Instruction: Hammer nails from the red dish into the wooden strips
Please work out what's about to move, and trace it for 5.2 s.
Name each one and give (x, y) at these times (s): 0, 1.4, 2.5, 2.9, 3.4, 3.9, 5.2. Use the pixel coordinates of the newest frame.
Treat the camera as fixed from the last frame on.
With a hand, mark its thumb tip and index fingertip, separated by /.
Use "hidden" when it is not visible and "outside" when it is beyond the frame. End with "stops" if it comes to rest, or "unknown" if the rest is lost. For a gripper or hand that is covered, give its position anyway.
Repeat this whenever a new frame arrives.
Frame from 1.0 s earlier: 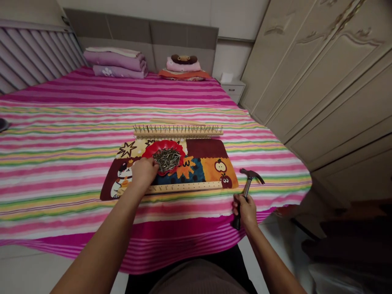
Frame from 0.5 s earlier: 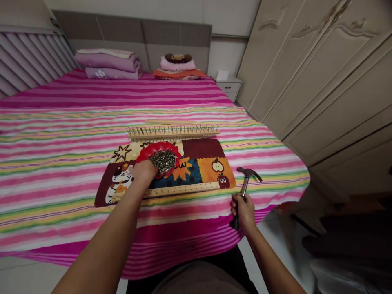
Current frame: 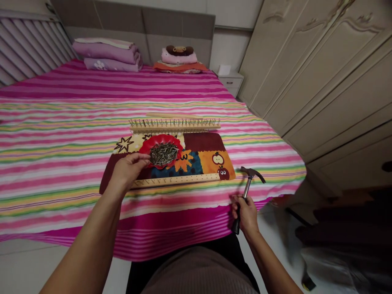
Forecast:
claw hammer with black grip: (244, 196) (253, 192) (228, 190) (202, 194) (197, 194) (230, 174) (235, 175)
small steel nail: (150, 160) (172, 180) (173, 180) (174, 179) (175, 180) (173, 180) hidden
left hand: (150, 162)/(150, 158) (174, 178)/(171, 179) (174, 180)/(174, 182) (176, 181)/(178, 181) (176, 182)/(178, 183) (175, 185)/(176, 182) (156, 166)/(156, 161)
right hand: (235, 194)/(240, 197) (244, 195)/(247, 195) (225, 204)/(222, 201) (204, 203)/(195, 185) (201, 201)/(192, 183) (229, 175)/(228, 167) (234, 172)/(236, 171)

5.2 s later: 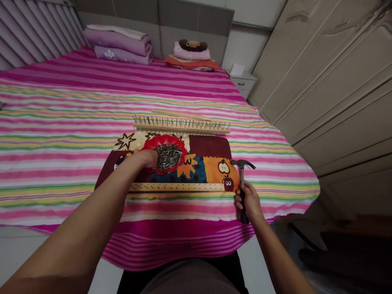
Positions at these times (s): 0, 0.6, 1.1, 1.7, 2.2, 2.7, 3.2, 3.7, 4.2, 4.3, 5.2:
claw hammer with black grip: (242, 188) (242, 188) (242, 187) (246, 197) (209, 205) (201, 204) (214, 202) (213, 207) (211, 207) (211, 207) (209, 209)
small steel nail: hidden (150, 166) (147, 174) (183, 196) (196, 222) (193, 220) (182, 194) (181, 188) stops
left hand: (156, 169)/(157, 164) (152, 166)/(147, 165) (146, 176)/(148, 174) (182, 206)/(179, 201) (195, 227)/(194, 219) (193, 227)/(196, 226) (182, 197)/(180, 195) (181, 190)/(181, 188) (181, 189)/(182, 187) (181, 189)/(182, 187) (183, 189)/(184, 189)
right hand: (241, 184)/(242, 183) (240, 184)/(242, 183) (240, 185)/(242, 183) (234, 198)/(238, 196) (200, 214)/(202, 214) (195, 216)/(196, 216) (206, 209)/(206, 209) (207, 214)/(206, 213) (205, 218)/(205, 217) (205, 218)/(204, 218) (211, 222)/(205, 197)

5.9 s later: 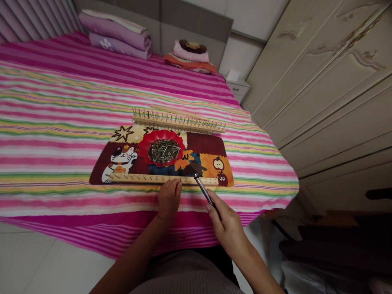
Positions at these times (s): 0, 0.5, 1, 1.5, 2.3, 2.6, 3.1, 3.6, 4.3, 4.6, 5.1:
claw hammer with black grip: (208, 198) (221, 193) (235, 191) stops
small steel nail: hidden hidden hidden hidden hidden hidden (164, 153) (164, 153) (183, 180) stops
left hand: (180, 183)/(181, 181) (157, 174)/(158, 171) (140, 151)/(142, 150) (154, 147)/(155, 145) unknown
right hand: (209, 206)/(205, 188) (220, 200)/(219, 189) (233, 185)/(235, 186) stops

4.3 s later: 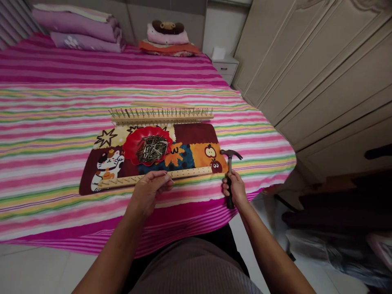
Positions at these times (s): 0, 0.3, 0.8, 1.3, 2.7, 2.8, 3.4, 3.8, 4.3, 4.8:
small steel nail: hidden hidden hidden hidden hidden hidden hidden hidden (136, 145) (173, 174)
left hand: (170, 175)/(165, 174) (173, 176)/(170, 176) (175, 175)/(173, 174) (176, 174)/(177, 174) (177, 178)/(179, 175) (176, 180)/(179, 176) (142, 150)/(141, 152) (143, 151)/(141, 153) (134, 148)/(134, 144) (174, 176)/(170, 173)

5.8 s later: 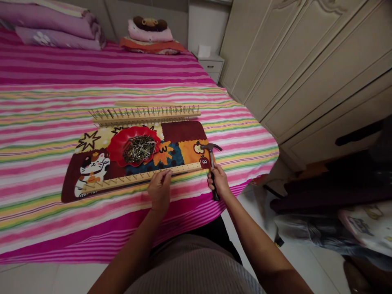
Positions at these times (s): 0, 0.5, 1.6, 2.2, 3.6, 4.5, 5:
claw hammer with black grip: (213, 168) (215, 169) (208, 176) (217, 185) (207, 183) stops
wooden strip partly studded with nails: (145, 176) (145, 176) (145, 176) (151, 176) (115, 178) stops
small steel nail: hidden hidden hidden hidden hidden (134, 146) (130, 158)
left hand: (169, 172)/(170, 171) (172, 172)/(174, 172) (172, 172)/(175, 175) (171, 173)/(173, 176) (124, 178)/(123, 177) (137, 146)/(135, 147) (129, 160)/(127, 154)
right hand: (211, 167)/(212, 165) (211, 171)/(212, 163) (208, 182)/(205, 172) (214, 183)/(216, 175) (203, 180)/(205, 174) stops

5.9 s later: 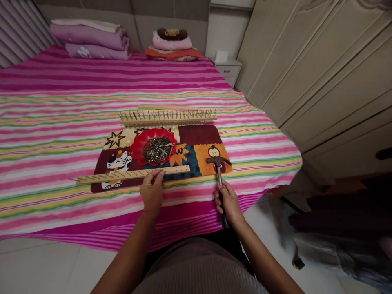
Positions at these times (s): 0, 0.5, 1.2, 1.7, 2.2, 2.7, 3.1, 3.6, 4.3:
claw hammer with black grip: (220, 187) (221, 187) (185, 183) (191, 177) (217, 169) stops
small steel nail: hidden hidden hidden hidden hidden hidden hidden (157, 151) (170, 169)
left hand: (162, 171)/(161, 171) (163, 171)/(163, 171) (164, 172)/(165, 172) (164, 172)/(166, 172) (155, 161)/(156, 161) (162, 151)/(159, 154) (163, 149)/(159, 150) (156, 150)/(156, 151) (169, 170)/(169, 170)
right hand: (218, 184)/(218, 181) (218, 184)/(218, 181) (189, 190)/(181, 175) (194, 184)/(188, 170) (215, 167)/(214, 164) stops

